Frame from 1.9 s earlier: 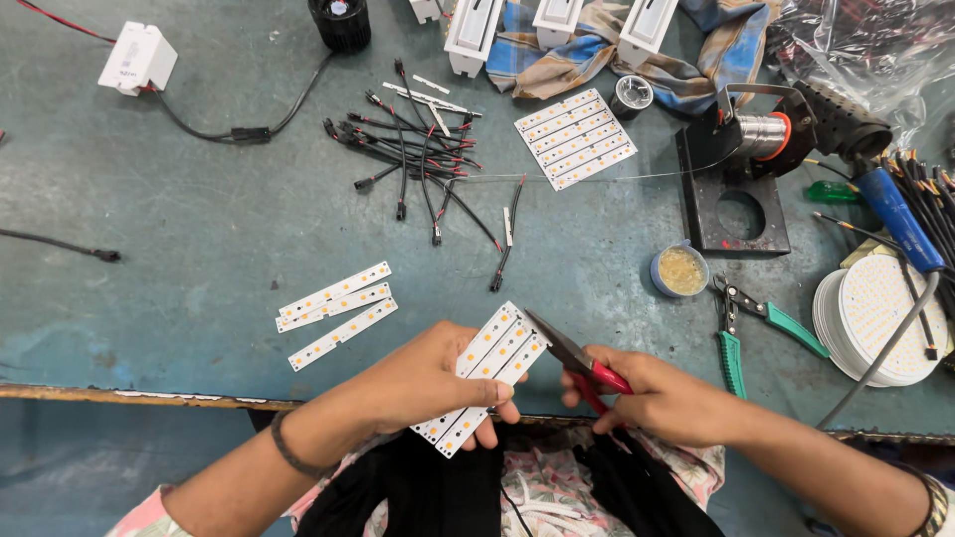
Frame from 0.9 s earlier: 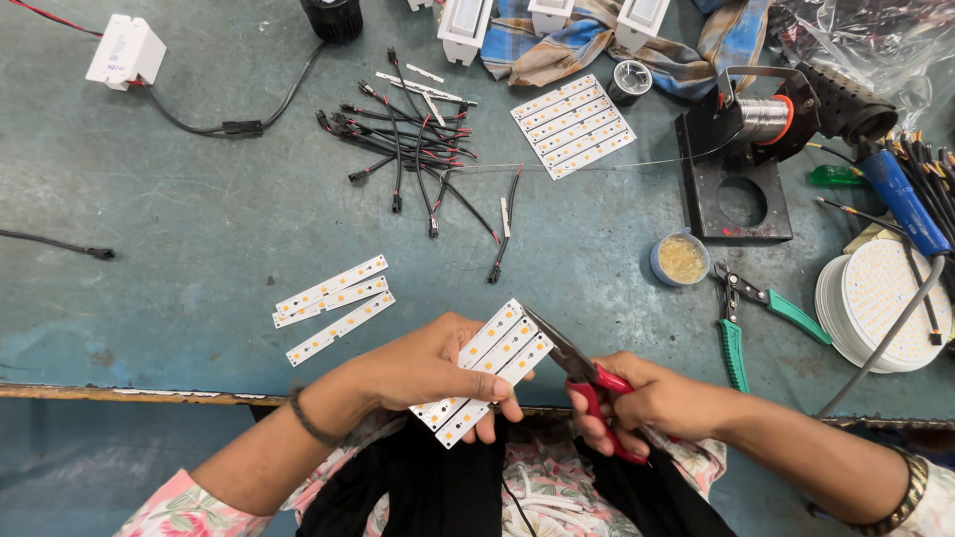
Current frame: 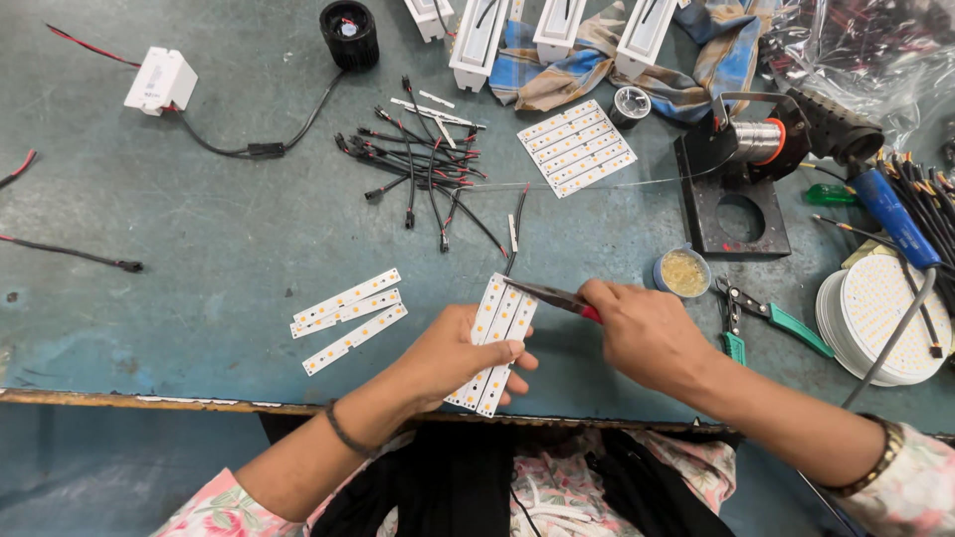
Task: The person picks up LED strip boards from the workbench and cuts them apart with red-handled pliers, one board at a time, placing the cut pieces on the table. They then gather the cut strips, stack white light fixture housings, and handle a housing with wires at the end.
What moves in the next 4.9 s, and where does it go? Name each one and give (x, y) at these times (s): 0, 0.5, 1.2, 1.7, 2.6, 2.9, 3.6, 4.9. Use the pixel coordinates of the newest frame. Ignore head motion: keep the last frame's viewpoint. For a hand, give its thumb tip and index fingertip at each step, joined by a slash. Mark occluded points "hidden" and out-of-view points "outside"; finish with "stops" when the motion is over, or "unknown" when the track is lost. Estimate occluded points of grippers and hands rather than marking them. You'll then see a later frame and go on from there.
red-handled pliers: (570, 303) (565, 300) (564, 306) (565, 332) (556, 283) (542, 141) (595, 236) (628, 337)
three-strip LED board: (494, 343) (478, 335) (449, 347) (453, 352) (422, 366) (434, 362) (411, 360) (468, 325)
left hand: (517, 345)/(525, 337) (510, 340)/(518, 331) (494, 349)/(507, 343) (491, 357)/(506, 352) (471, 365)/(485, 358) (477, 368)/(472, 376) (451, 369)/(451, 352) (564, 195)/(539, 105)
right hand: (614, 325)/(593, 306) (601, 320)/(585, 306) (607, 321)/(584, 305) (606, 375)/(574, 366) (597, 295)/(572, 284) (570, 162)/(567, 153) (619, 284)/(575, 260) (617, 397)/(588, 345)

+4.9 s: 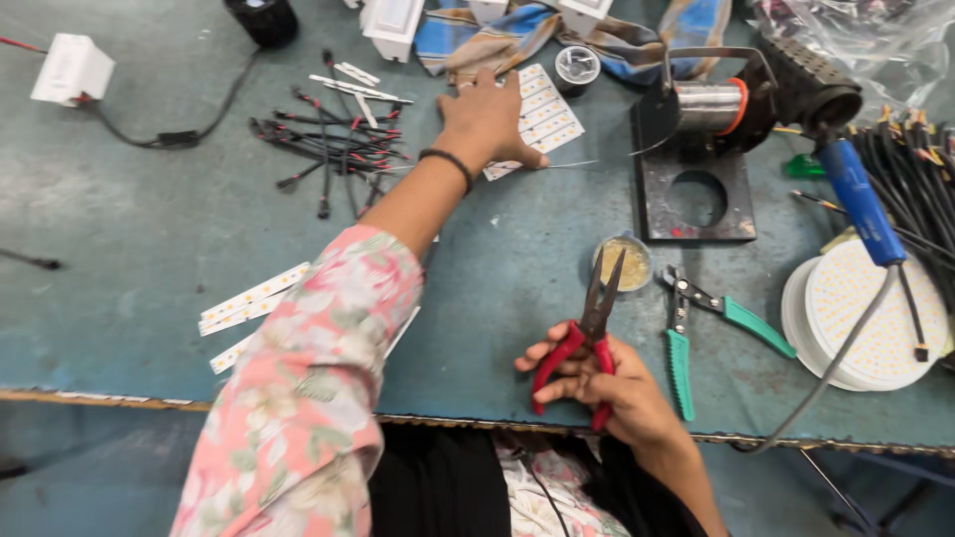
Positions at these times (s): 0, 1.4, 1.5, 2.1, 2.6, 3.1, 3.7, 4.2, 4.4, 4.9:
red-handled pliers: (594, 324) (625, 302) (635, 296) (601, 373) (599, 373) (606, 356) (618, 403) (617, 377) (601, 380) (597, 377)
six-strip LED panel: (534, 119) (457, 153) (435, 240) (383, 372) (373, 372) (432, 356) (443, 351) (409, 353) (404, 363) (380, 365)
left hand: (541, 167)/(511, 67) (427, 120)/(451, 116) (421, 192)/(445, 187) (442, 323)/(466, 315) (442, 324)/(465, 321) (360, 340)/(436, 301) (443, 328)/(503, 316) (411, 344)/(445, 312) (420, 351)/(447, 319) (411, 355)/(439, 322)
right hand: (580, 386)/(551, 331) (613, 355)/(597, 294) (628, 355)/(609, 293) (625, 420)/(575, 385) (633, 425)/(584, 395) (634, 395)/(602, 375) (625, 438)/(588, 420) (641, 449)/(590, 403) (628, 452)/(568, 397) (627, 442)/(570, 386)

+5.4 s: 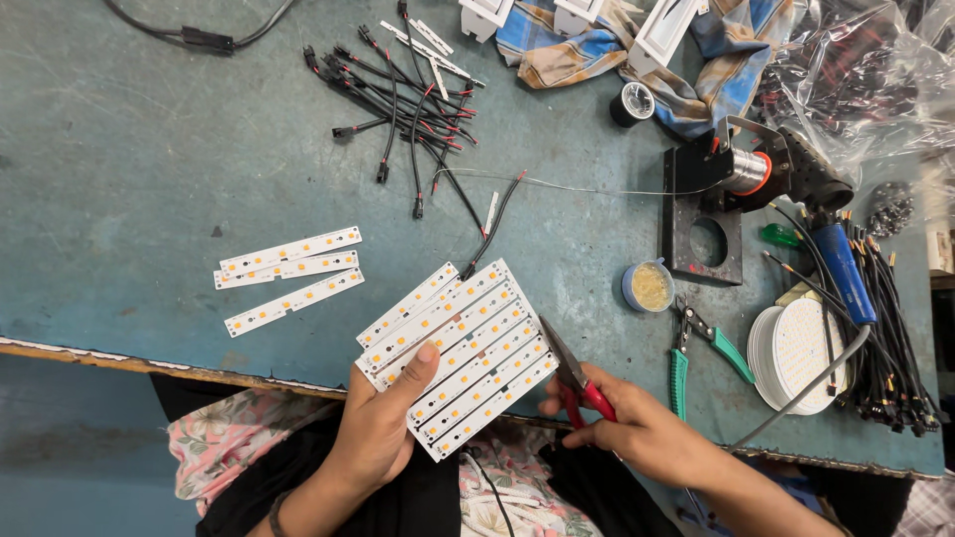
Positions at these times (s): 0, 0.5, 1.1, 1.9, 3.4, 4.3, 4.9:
red-handled pliers: (573, 376) (579, 371) (588, 378) (579, 317) (575, 280) (559, 251) (554, 306)
six-strip LED panel: (460, 359) (464, 358) (473, 349) (468, 292) (471, 283) (484, 273) (452, 324)
left hand: (428, 349)/(450, 317) (439, 351)/(457, 319) (451, 347)/(464, 307) (445, 288)/(463, 262) (455, 287)/(466, 261) (462, 270)/(471, 239) (428, 323)/(447, 290)
right hand: (593, 435)/(545, 380) (597, 425)/(564, 395) (604, 447)/(579, 414) (595, 374)/(572, 352) (595, 311)/(584, 296) (557, 274)/(533, 247) (578, 351)/(539, 331)

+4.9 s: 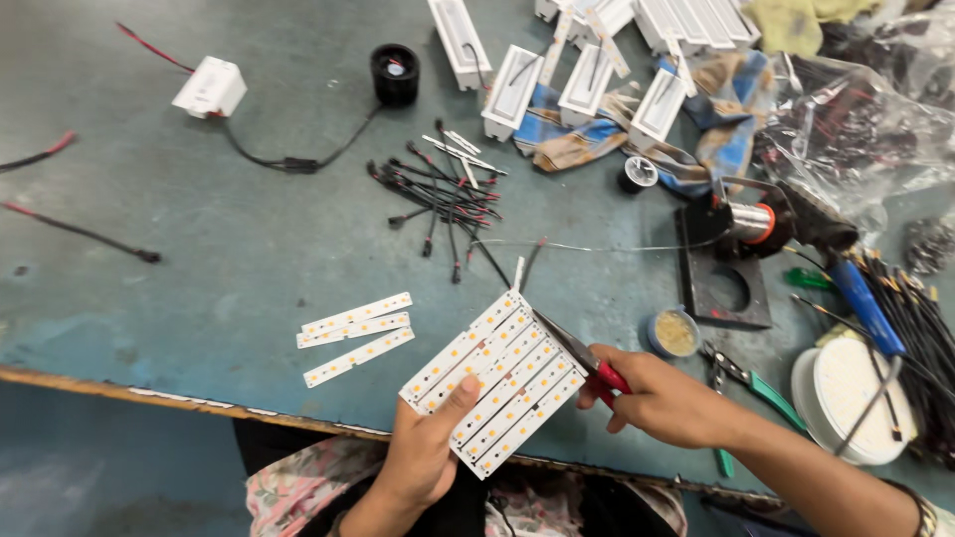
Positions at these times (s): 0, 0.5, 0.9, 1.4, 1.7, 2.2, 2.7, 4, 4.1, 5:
red-handled pliers: (588, 364) (594, 369) (602, 389) (594, 353) (585, 318) (582, 302) (535, 153) (597, 310) (597, 310) (583, 416)
six-strip LED panel: (492, 383) (495, 392) (504, 397) (501, 368) (500, 357) (488, 352) (472, 378) (533, 402) (523, 394) (474, 371)
left hand: (470, 382)/(487, 353) (474, 393)/(490, 362) (473, 393)/(494, 363) (475, 364)/(495, 339) (487, 365)/(497, 339) (462, 349)/(478, 323) (448, 377)/(463, 350) (479, 406)/(515, 373) (488, 385)/(524, 376) (407, 364)/(441, 310)
right hand: (616, 407)/(576, 389) (614, 394)/(602, 376) (624, 437)/(609, 432) (600, 390)/(584, 376) (620, 339)/(610, 323) (606, 326)/(600, 315) (569, 171)/(570, 160) (569, 362)/(576, 345) (567, 355)/(572, 337) (587, 466)/(547, 423)

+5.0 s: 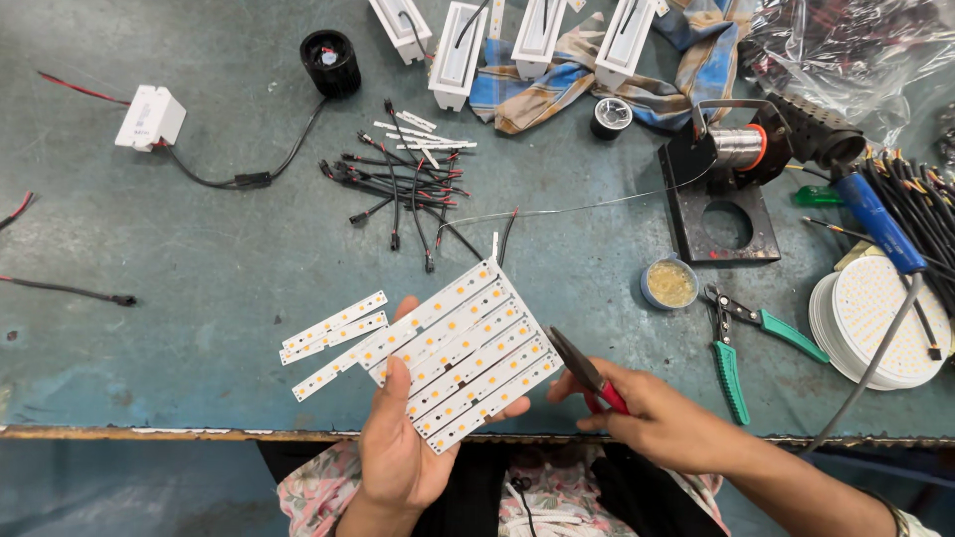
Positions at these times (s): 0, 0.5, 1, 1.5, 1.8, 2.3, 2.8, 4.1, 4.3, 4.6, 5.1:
red-handled pliers: (589, 379) (583, 373) (579, 362) (586, 338) (585, 345) (594, 322) (583, 307) (572, 289) (573, 281) (573, 297) (575, 290)
six-strip LED panel: (461, 355) (457, 350) (456, 350) (470, 328) (469, 331) (482, 307) (473, 299) (460, 275) (463, 274) (467, 275) (471, 272)
left hand: (389, 360)/(420, 298) (392, 359)/(418, 299) (395, 360)/(417, 298) (495, 353)/(489, 312) (491, 355)/(486, 312) (505, 355)/(502, 315) (494, 338)/(498, 311) (479, 311)/(481, 284) (459, 303)/(480, 284) (464, 300)/(474, 280) (471, 297)/(481, 278)
right hand: (600, 428)/(553, 391) (605, 422)/(555, 387) (602, 405)/(568, 385) (599, 373)/(589, 358) (597, 390)/(590, 379) (604, 362)/(599, 353) (595, 335)/(589, 324) (583, 315)/(576, 307) (585, 306)/(580, 300) (582, 339)/(568, 328) (582, 326)/(575, 317)

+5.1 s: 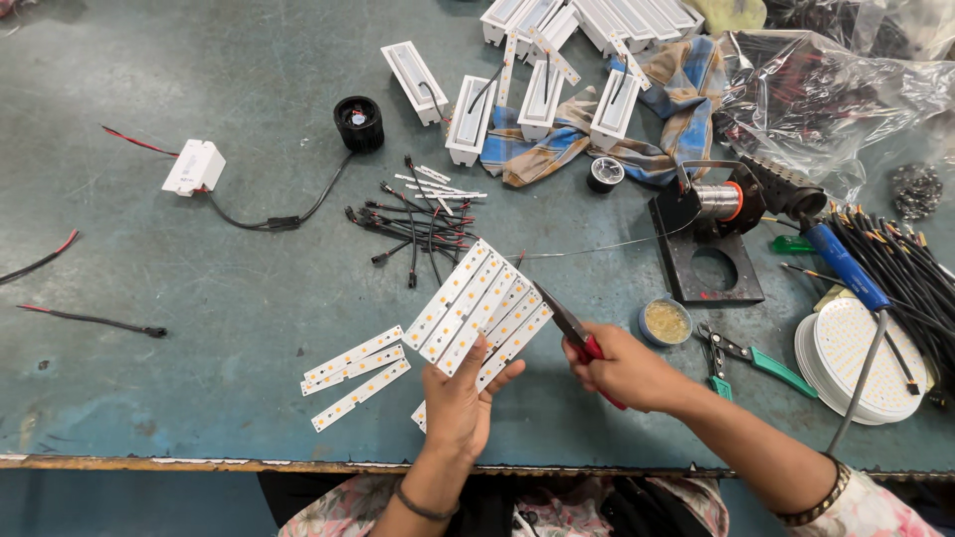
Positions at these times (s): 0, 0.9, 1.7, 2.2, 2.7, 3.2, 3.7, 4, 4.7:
red-handled pliers: (575, 333) (569, 314) (566, 331) (565, 339) (564, 325) (564, 327) (550, 341) (536, 352) (605, 307)
six-strip LED panel: (477, 313) (474, 311) (468, 307) (481, 308) (471, 313) (465, 319) (483, 332) (476, 337) (346, 304)
LED board section with edge rail: hidden hidden hidden hidden hidden hidden (494, 263) (529, 242) (529, 260)
left hand: (478, 337)/(487, 320) (478, 333)/(484, 315) (467, 328)/(480, 314) (468, 332)/(488, 321) (475, 335)/(486, 322) (465, 339)/(475, 324) (462, 337)/(486, 328) (458, 339)/(482, 330) (328, 302)/(343, 299)
right hand: (582, 367)/(575, 359) (589, 338)/(581, 329) (579, 368)/(569, 359) (592, 388)/(567, 370) (572, 360)/(559, 350) (575, 353)/(566, 344) (577, 401)/(555, 374) (555, 415)/(535, 384) (603, 352)/(589, 330)

